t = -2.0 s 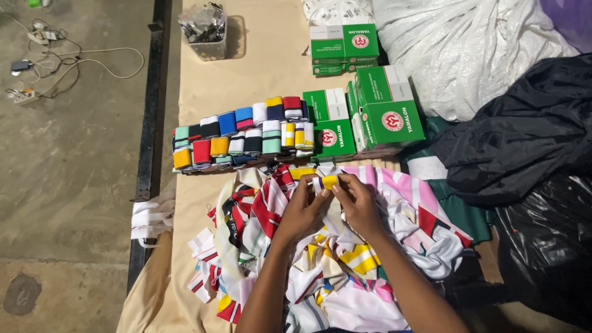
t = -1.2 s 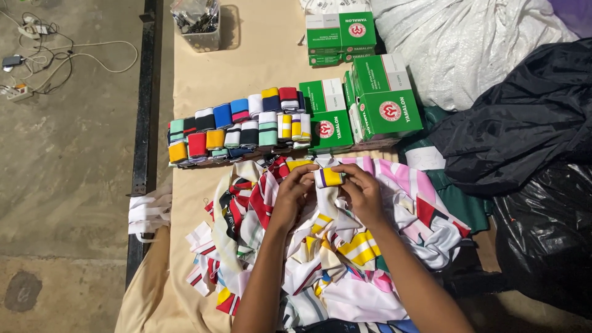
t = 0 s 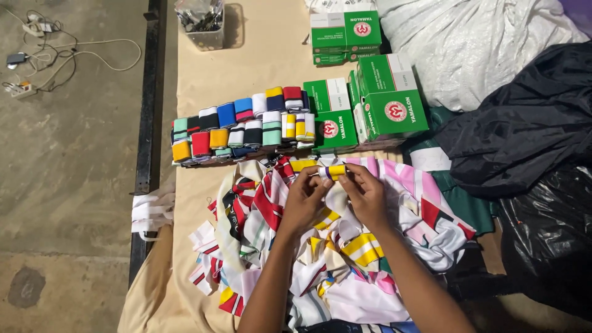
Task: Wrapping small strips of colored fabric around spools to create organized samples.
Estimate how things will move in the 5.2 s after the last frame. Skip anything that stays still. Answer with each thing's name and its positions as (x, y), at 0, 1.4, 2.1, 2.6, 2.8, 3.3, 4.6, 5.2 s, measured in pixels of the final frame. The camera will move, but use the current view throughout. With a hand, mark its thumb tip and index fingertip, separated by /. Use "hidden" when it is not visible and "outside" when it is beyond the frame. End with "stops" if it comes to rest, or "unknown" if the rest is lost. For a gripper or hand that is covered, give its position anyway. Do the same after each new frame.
yellow and white fabric strip with purple stripe: (332, 172) (346, 178) (354, 180) (343, 180) (338, 184) (324, 178) (333, 180) (336, 182)
left hand: (329, 186)/(325, 170) (346, 201)/(340, 187) (337, 240)/(336, 256) (327, 193)/(324, 171) (337, 198)/(336, 184) (326, 180)/(328, 174) (331, 187)/(330, 175) (325, 194)/(326, 165)
right hand: (345, 179)/(343, 167) (357, 178)/(353, 172) (369, 168)/(372, 158) (354, 182)/(352, 172) (344, 185)/(343, 176) (332, 189)/(331, 161) (342, 189)/(337, 179) (350, 184)/(341, 178)

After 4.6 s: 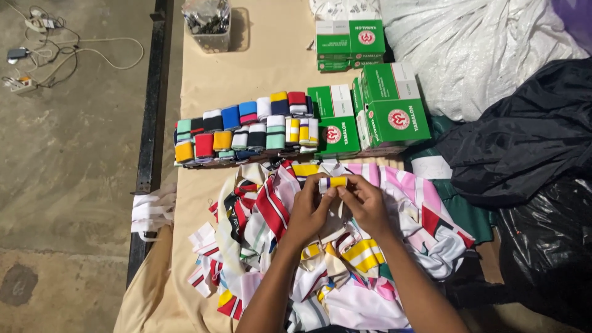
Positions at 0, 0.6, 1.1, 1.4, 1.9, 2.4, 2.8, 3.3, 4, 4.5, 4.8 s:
right hand: (343, 192)/(338, 181) (351, 187)/(342, 181) (344, 191)/(354, 158) (327, 201)/(337, 161) (336, 194)/(335, 176) (343, 190)/(343, 177) (342, 191)/(340, 178) (348, 190)/(343, 174) (341, 186)/(335, 185) (342, 188)/(338, 179) (343, 191)/(339, 178)

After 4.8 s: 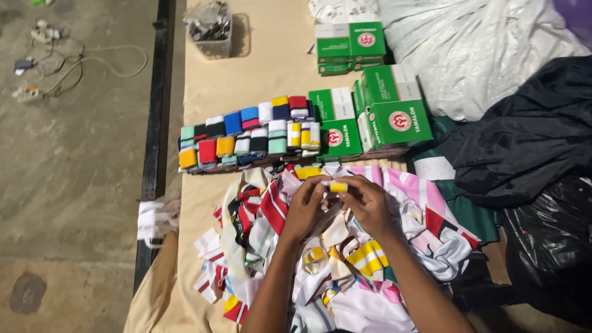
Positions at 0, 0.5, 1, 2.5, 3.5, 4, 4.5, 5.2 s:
yellow and white fabric strip with purple stripe: (335, 187) (331, 186) (332, 189) (329, 187) (262, 130) stops
left hand: (324, 186)/(329, 179) (329, 194)/(325, 180) (337, 197)/(334, 189) (324, 188)/(320, 179) (258, 129)/(255, 126) (275, 144)/(265, 123) (326, 195)/(330, 180) (313, 211)/(326, 192)
right hand: (342, 193)/(337, 180) (339, 191)/(337, 178) (341, 188)/(334, 174) (343, 188)/(338, 171) (335, 186)/(328, 174) (335, 186)/(328, 178) (333, 191)/(328, 191) (425, 211)/(421, 200)

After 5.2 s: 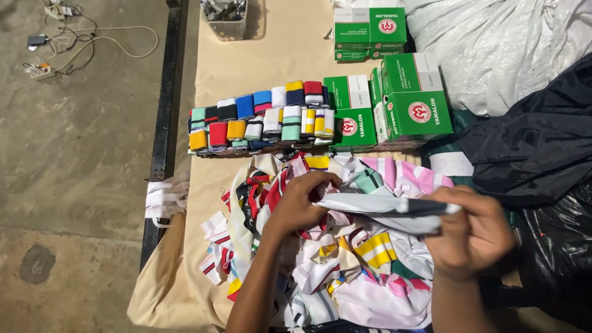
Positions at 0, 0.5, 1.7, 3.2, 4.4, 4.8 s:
pale grey and black fabric strip: (388, 209) (361, 193) (392, 202) (345, 189) (384, 210) (368, 208)
left hand: (325, 202)/(339, 183) (342, 204)/(326, 218) (352, 200)/(356, 215) (340, 179)/(342, 184) (394, 253)/(405, 257) (354, 216)/(364, 212)
right hand: (446, 208)/(441, 197) (410, 175)/(399, 168) (420, 201)/(415, 209) (359, 199)/(358, 203) (376, 177)/(362, 152) (382, 225)/(373, 237)

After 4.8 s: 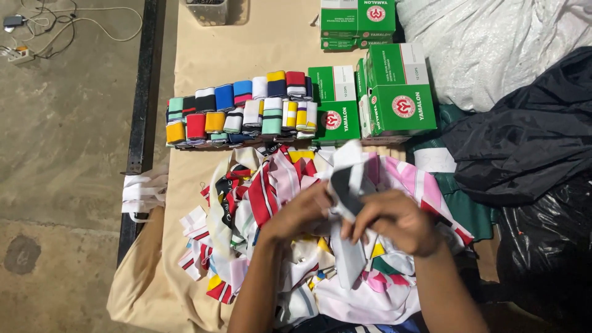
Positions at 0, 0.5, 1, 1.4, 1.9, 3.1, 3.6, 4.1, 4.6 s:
pale grey and black fabric strip: (348, 203) (341, 200) (346, 210) (347, 211) (347, 216) (355, 202) (370, 188) (338, 204) (336, 209)
left hand: (335, 211)/(345, 207) (315, 168)/(320, 173) (341, 182)/(331, 149) (338, 184)/(329, 152) (323, 175)/(329, 150) (352, 230)/(349, 188) (356, 273)/(354, 271) (320, 165)/(322, 149) (325, 168)/(323, 163)
right hand: (360, 222)/(350, 234) (350, 196)/(341, 193) (339, 165)/(339, 154) (342, 172)/(333, 163) (333, 176)/(332, 164) (377, 144)/(384, 137) (395, 106)/(397, 102) (332, 158)/(333, 142) (331, 168)/(333, 154)

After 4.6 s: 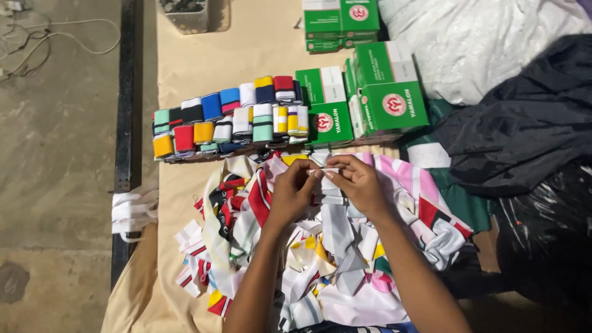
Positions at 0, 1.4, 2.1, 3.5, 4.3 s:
left hand: (320, 171)/(319, 167) (310, 179)/(321, 174) (320, 177)/(318, 162) (317, 174)/(313, 154) (318, 178)/(318, 169)
right hand: (326, 172)/(327, 156) (340, 174)/(335, 173) (331, 173)/(328, 166) (333, 176)/(330, 170) (338, 173)/(333, 164)

